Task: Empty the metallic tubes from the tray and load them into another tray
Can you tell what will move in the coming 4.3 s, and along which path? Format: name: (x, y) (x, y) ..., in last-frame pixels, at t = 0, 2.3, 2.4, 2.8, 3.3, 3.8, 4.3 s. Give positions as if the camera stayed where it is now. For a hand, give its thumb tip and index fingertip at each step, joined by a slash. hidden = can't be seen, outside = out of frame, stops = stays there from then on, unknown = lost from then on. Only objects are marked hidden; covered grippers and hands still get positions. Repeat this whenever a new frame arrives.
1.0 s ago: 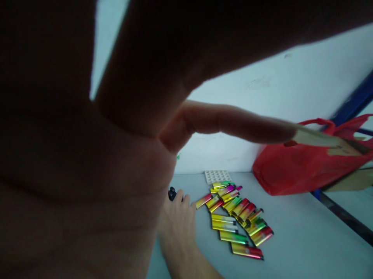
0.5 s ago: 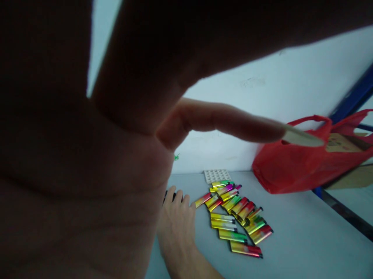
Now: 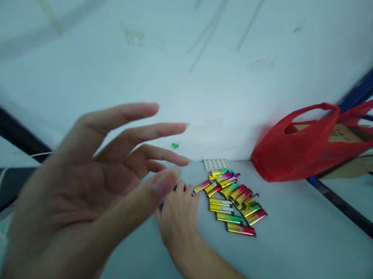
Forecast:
bunch of colorful metallic tubes: hidden (229, 191) (229, 191) (230, 192) (234, 193) (237, 194) (236, 197)
left hand: (178, 162)/(145, 112) (224, 173)/(218, 176) (224, 172)/(216, 178) (224, 173)/(213, 180) (227, 175)/(213, 181) stops
right hand: (152, 200)/(167, 182) (230, 170)/(226, 162) (229, 171)/(224, 163) (229, 170)/(221, 167) (232, 173)/(224, 170) (237, 175)/(228, 173) (237, 177)/(229, 173)

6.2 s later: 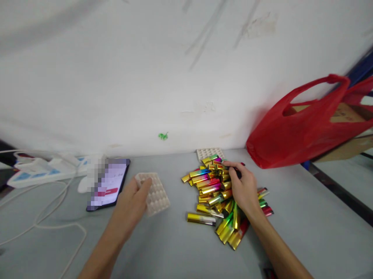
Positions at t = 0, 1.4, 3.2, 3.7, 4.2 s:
white plastic slotted tray: (153, 194) (154, 202) stops
left hand: (155, 176)/(154, 182) (242, 260)/(247, 251) unknown
right hand: (230, 167)/(223, 165) (232, 168)/(224, 165) (239, 166)/(233, 164) (245, 164)/(238, 162) (275, 177)/(269, 172)

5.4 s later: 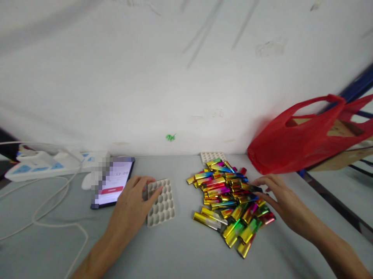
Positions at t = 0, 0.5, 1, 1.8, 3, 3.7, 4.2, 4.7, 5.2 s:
white plastic slotted tray: (160, 202) (162, 204) (166, 206) (173, 211) (171, 209) (172, 210) (172, 209) stops
gold and red metallic tube: hidden hidden hidden (194, 179) (189, 166) (230, 182) (230, 186) stops
gold and silver metallic tube: (214, 216) (214, 216) (214, 216) (214, 216) (214, 216) (214, 216) (214, 216) (209, 213) (206, 217)
left hand: (160, 186)/(156, 184) (162, 188)/(161, 184) (166, 189)/(165, 186) (169, 195)/(172, 192) stops
right hand: (256, 191)/(252, 186) (251, 191)/(245, 189) (242, 217)/(234, 211) (200, 217)/(192, 207) (189, 168)/(186, 164) (227, 177)/(228, 175) (229, 172)/(229, 172) (210, 219)/(207, 219) (205, 216)/(206, 212)

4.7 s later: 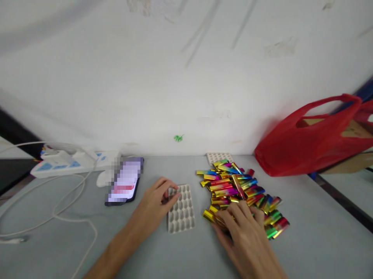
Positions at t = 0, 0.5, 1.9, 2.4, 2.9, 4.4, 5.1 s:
gold and silver metallic tube: (217, 213) (215, 216) (240, 197) stops

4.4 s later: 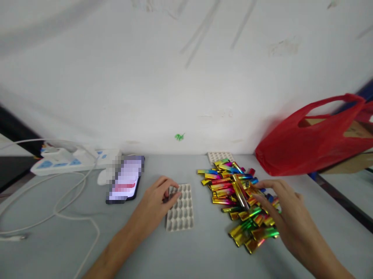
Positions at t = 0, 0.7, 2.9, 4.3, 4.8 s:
white plastic slotted tray: (180, 207) (180, 207) (180, 208) (197, 225) (195, 223)
left hand: (178, 193)/(179, 192) (178, 193)/(179, 192) (177, 194)/(179, 193) (185, 200)/(186, 200) (185, 204)/(186, 208)

